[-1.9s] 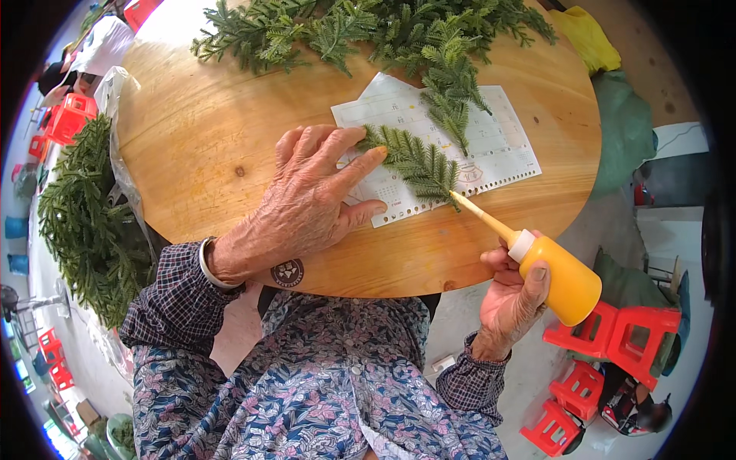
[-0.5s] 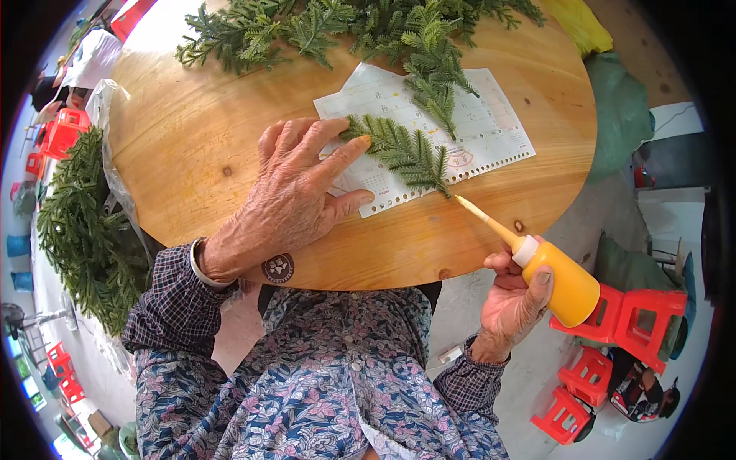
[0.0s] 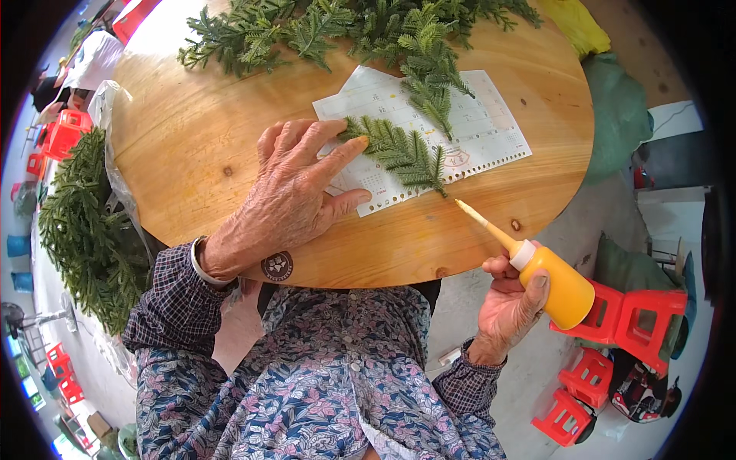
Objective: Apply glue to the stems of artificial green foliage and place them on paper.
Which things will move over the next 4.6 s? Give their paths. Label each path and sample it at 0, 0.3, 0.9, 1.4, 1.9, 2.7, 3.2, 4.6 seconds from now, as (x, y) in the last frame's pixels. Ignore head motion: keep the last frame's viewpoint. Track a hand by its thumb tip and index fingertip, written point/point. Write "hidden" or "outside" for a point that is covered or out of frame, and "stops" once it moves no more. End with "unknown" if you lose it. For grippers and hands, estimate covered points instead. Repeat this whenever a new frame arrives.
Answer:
yellow glue squeeze bottle: (551, 282) (558, 276) (561, 209) (531, 179) (548, 212) (570, 288) (564, 278) (549, 281)
green artificial fir sprig: (399, 152) (399, 152) (419, 152) (69, 99) hidden hidden hidden hidden
green artificial fir sprig: (431, 99) (431, 99) (431, 99) (431, 99) (431, 99) (404, 53) (359, 212) (350, 189)
left hand: (356, 195)/(366, 146) (361, 192)/(364, 145) (381, 142)/(397, 130) (71, 123)/(67, 109) (257, 103)/(262, 84) (368, 63)/(374, 64) (375, 185)/(382, 190) (339, 247)/(341, 201)
right hand: (544, 270)/(532, 239) (553, 266)/(539, 238) (560, 198)/(535, 176) (536, 156)/(509, 142) (550, 206)/(528, 179) (576, 277)/(557, 231) (571, 267)/(549, 221) (556, 279)/(529, 218)

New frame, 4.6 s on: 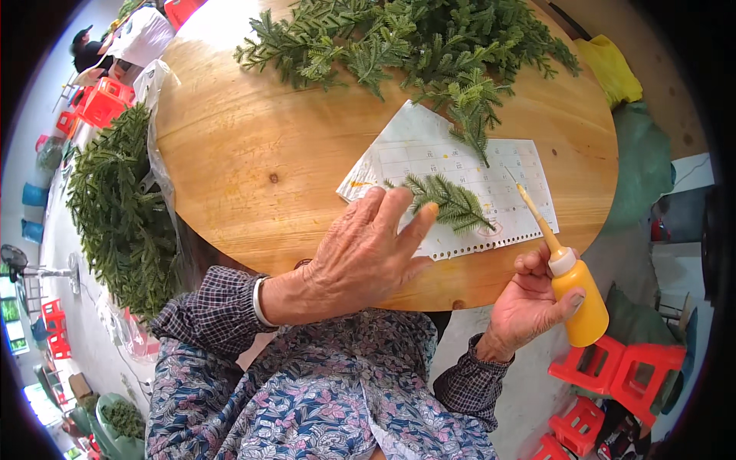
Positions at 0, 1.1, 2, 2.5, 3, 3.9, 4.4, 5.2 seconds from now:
yellow glue squeeze bottle: (577, 298) (560, 282) (558, 273) (563, 277) (565, 275) (580, 282) (588, 278) (590, 290)
green artificial fir sprig: (447, 202) (477, 184) stops
left hand: (413, 253)/(428, 212) (426, 250)/(439, 197) (438, 250)/(450, 195) (438, 249)/(449, 196) unknown
right hand: (584, 296)/(565, 247) (535, 275)/(543, 230) (531, 262)/(537, 221) (532, 262)/(538, 222) (537, 262)/(540, 222) (554, 268)/(557, 228) (565, 261)/(560, 223) (565, 274)/(569, 238)

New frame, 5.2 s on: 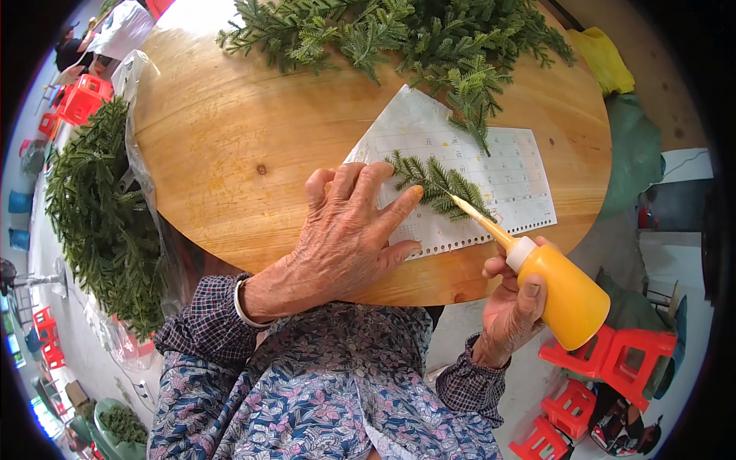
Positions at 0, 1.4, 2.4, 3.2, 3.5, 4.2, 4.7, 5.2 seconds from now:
yellow glue squeeze bottle: (559, 292) (558, 308) (556, 309) (559, 312) (559, 314) (557, 319) stops
left hand: (404, 248)/(412, 198) (393, 244)/(400, 196) (406, 258)/(426, 216) stops
right hand: (531, 276)/(539, 237) (537, 293)/(542, 256) (540, 296)/(539, 253) (537, 294)/(541, 260) (539, 300)/(541, 263) (540, 305)/(541, 272) (544, 306)/(543, 274) (548, 310)/(540, 276)

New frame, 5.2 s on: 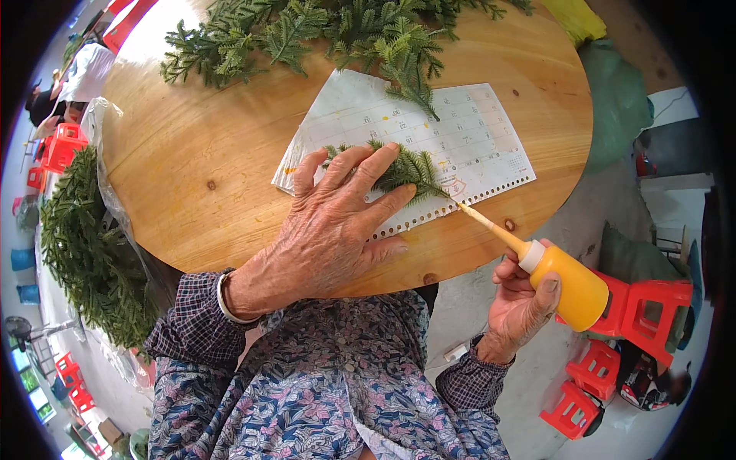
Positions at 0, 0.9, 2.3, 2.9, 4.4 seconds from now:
yellow glue squeeze bottle: (565, 285) (550, 181) (516, 172) (527, 193) (533, 192)
green artificial fir sprig: (409, 71) (409, 71) (394, 63) (360, 44) (417, 163)
left hand: (391, 245)/(402, 197) (354, 130)/(376, 112) (377, 73)/(385, 65) (340, 69)/(344, 59) (378, 164)/(383, 159)
right hand: (556, 276)/(543, 239) (523, 127)/(490, 108) (519, 164)/(493, 143) (530, 186)/(507, 158) (547, 191)/(506, 144)

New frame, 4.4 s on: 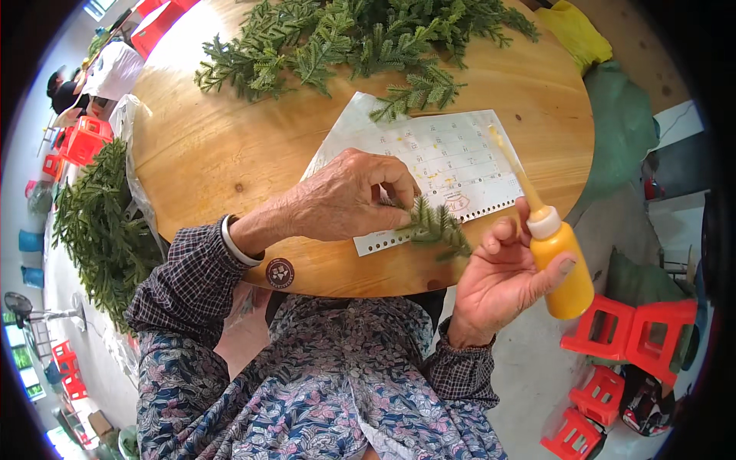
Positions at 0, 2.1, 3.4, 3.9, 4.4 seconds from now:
yellow glue squeeze bottle: (559, 264) (565, 268) (576, 282) (581, 288) (584, 291)
green artificial fir sprig: (437, 228) (455, 206) stops
left hand: (392, 220)/(397, 214) (425, 279)/(438, 221) (417, 277)/(432, 219) stops
right hand: (575, 264)/(535, 206) (550, 256)/(531, 222) (557, 263)/(544, 233) (559, 267)/(547, 237) (564, 271)/(550, 240)

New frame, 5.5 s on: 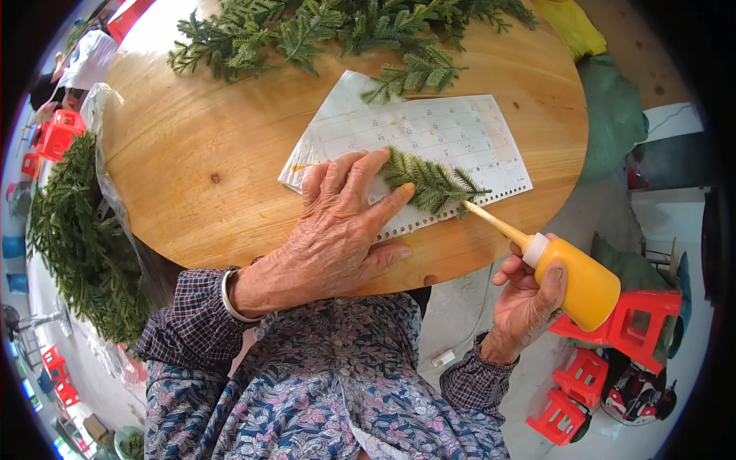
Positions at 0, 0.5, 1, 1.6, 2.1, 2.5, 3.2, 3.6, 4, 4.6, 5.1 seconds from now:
yellow glue squeeze bottle: (573, 281) (563, 276) (554, 271) (557, 268) (572, 276) (577, 261) (576, 241) (576, 237) (572, 234) (572, 233) (569, 223)
left hand: (393, 251)/(406, 193) (411, 260)/(432, 222) (392, 227)/(413, 180) (392, 231)/(414, 182) (392, 232)/(421, 192) (393, 234)/(422, 206) (399, 229)/(425, 202) (396, 228)/(425, 200) unknown

